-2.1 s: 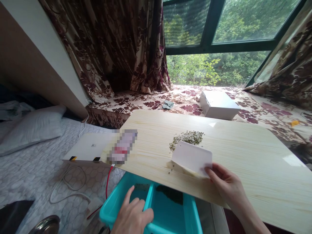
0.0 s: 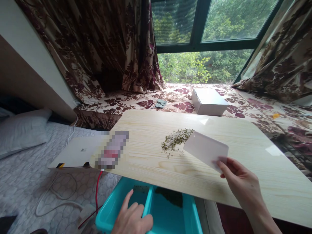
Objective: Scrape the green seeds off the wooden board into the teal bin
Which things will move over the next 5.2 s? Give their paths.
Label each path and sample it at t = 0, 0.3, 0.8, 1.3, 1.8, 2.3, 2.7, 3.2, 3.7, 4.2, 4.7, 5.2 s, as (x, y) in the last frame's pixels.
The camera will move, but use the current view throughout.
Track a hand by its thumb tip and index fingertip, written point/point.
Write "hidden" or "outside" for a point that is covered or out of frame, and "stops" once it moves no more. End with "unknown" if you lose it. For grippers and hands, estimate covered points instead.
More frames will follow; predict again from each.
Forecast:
white plastic scraper: (206, 151) (205, 151) (205, 154) (199, 149) (204, 155) (199, 155) (199, 156) (192, 152) (202, 158) (198, 159) (191, 154) (188, 152)
right hand: (218, 160)/(217, 157) (216, 159)/(215, 156) (216, 163)/(217, 160) (210, 157)/(210, 155) (216, 165)/(216, 162) (213, 163)/(212, 161) (213, 166)/(213, 162) (205, 161)/(203, 157) (215, 168)/(215, 165) (213, 170)/(212, 165) (204, 164)/(202, 161) (200, 160)/(198, 157)

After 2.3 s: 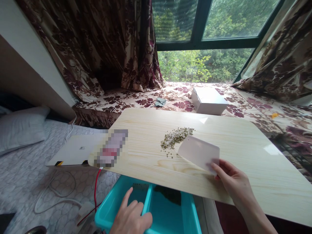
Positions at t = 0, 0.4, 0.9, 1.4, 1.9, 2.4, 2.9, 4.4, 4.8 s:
white plastic scraper: (199, 153) (199, 155) (192, 151) (201, 157) (198, 158) (191, 153) (187, 151) (188, 153) (183, 163)
teal two-compartment bin: (148, 207) (148, 207) (148, 207) (148, 208) (148, 208) (148, 207) (148, 208) (145, 208) (139, 208)
left hand: (144, 217)/(141, 226) (144, 219)/(142, 224) (144, 218)/(140, 225) (142, 219)/(142, 225) (142, 218)/(142, 225) (140, 219)/(141, 226) (142, 218)/(142, 225) (148, 230)/(140, 226) (143, 232)/(134, 228)
right hand: (212, 162)/(211, 159) (212, 165)/(212, 161) (204, 159)/(202, 156) (215, 167)/(215, 163) (212, 168)/(211, 164) (203, 163)/(202, 160) (200, 159)/(198, 156) (200, 163)/(198, 159) (197, 172)/(195, 168)

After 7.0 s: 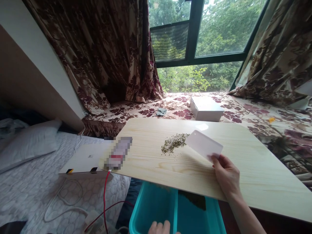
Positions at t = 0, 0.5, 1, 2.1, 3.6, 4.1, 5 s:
white plastic scraper: (204, 145) (206, 144) (206, 143) (203, 157) (206, 170) (202, 151) (203, 158)
right hand: (212, 155)/(212, 152) (213, 155)/(213, 153) (216, 150)/(215, 147) (216, 164)/(215, 163) (221, 173)/(219, 173) (213, 160)/(213, 158) (216, 167)/(214, 164)

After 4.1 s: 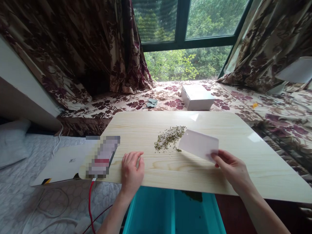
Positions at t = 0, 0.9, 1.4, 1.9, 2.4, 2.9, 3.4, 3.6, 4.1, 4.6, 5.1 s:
white plastic scraper: (199, 144) (200, 152) (201, 153) (198, 154) (187, 152) (200, 186) (195, 147) (192, 148) (197, 153) (197, 156) (191, 158)
right hand: (212, 154)/(211, 151) (214, 161)/(212, 158) (215, 162)/(214, 158) (212, 159)/(210, 157) (200, 152)/(199, 155) (216, 177)/(214, 181) (209, 153)/(208, 152) (206, 152)/(204, 152) (211, 157)/(209, 157) (212, 159)/(209, 159) (205, 158)/(203, 160)

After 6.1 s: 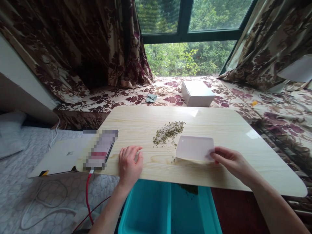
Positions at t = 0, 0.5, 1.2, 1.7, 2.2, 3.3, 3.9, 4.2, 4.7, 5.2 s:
white plastic scraper: (195, 148) (182, 143) (182, 153) (202, 180) (205, 146) (198, 148) (192, 150) (196, 152) (193, 151) (197, 157)
left hand: (140, 152)/(143, 149) (139, 151)/(142, 148) (130, 177)/(135, 171) (133, 188)/(138, 183) (132, 178)/(133, 167) (133, 175)/(137, 169) stops
right hand: (210, 153)/(207, 152) (195, 146)/(193, 144) (196, 150)/(193, 150) (219, 174)/(214, 173) (219, 157)/(217, 153) (211, 158)/(211, 153) (206, 157)/(205, 153) (209, 162)/(208, 157) (206, 160)/(204, 155) (211, 167)/(210, 161)

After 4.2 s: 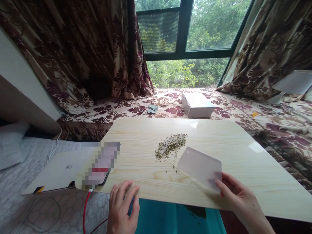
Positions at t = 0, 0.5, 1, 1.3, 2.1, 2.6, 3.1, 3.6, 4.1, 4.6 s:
white plastic scraper: (199, 168) (196, 166) (201, 173) (198, 173) (193, 166) (187, 167) (179, 156) (143, 176) (145, 181) (159, 190)
left hand: (135, 194)/(140, 187) (134, 194)/(139, 187) (134, 194)/(139, 187) (134, 194)/(139, 187) (134, 194)/(139, 187) (134, 194)/(139, 187) (133, 195)/(138, 187) (107, 216)/(110, 207) (108, 214)/(113, 205) (115, 217)/(120, 209)
right hand: (214, 179)/(213, 173) (211, 177)/(209, 171) (217, 185)/(215, 178) (214, 186)/(212, 177) (207, 177)/(206, 170) (202, 175)/(200, 170) (194, 165)/(192, 163) (158, 163)/(152, 161) (160, 164)/(158, 165) (173, 170)/(170, 171)

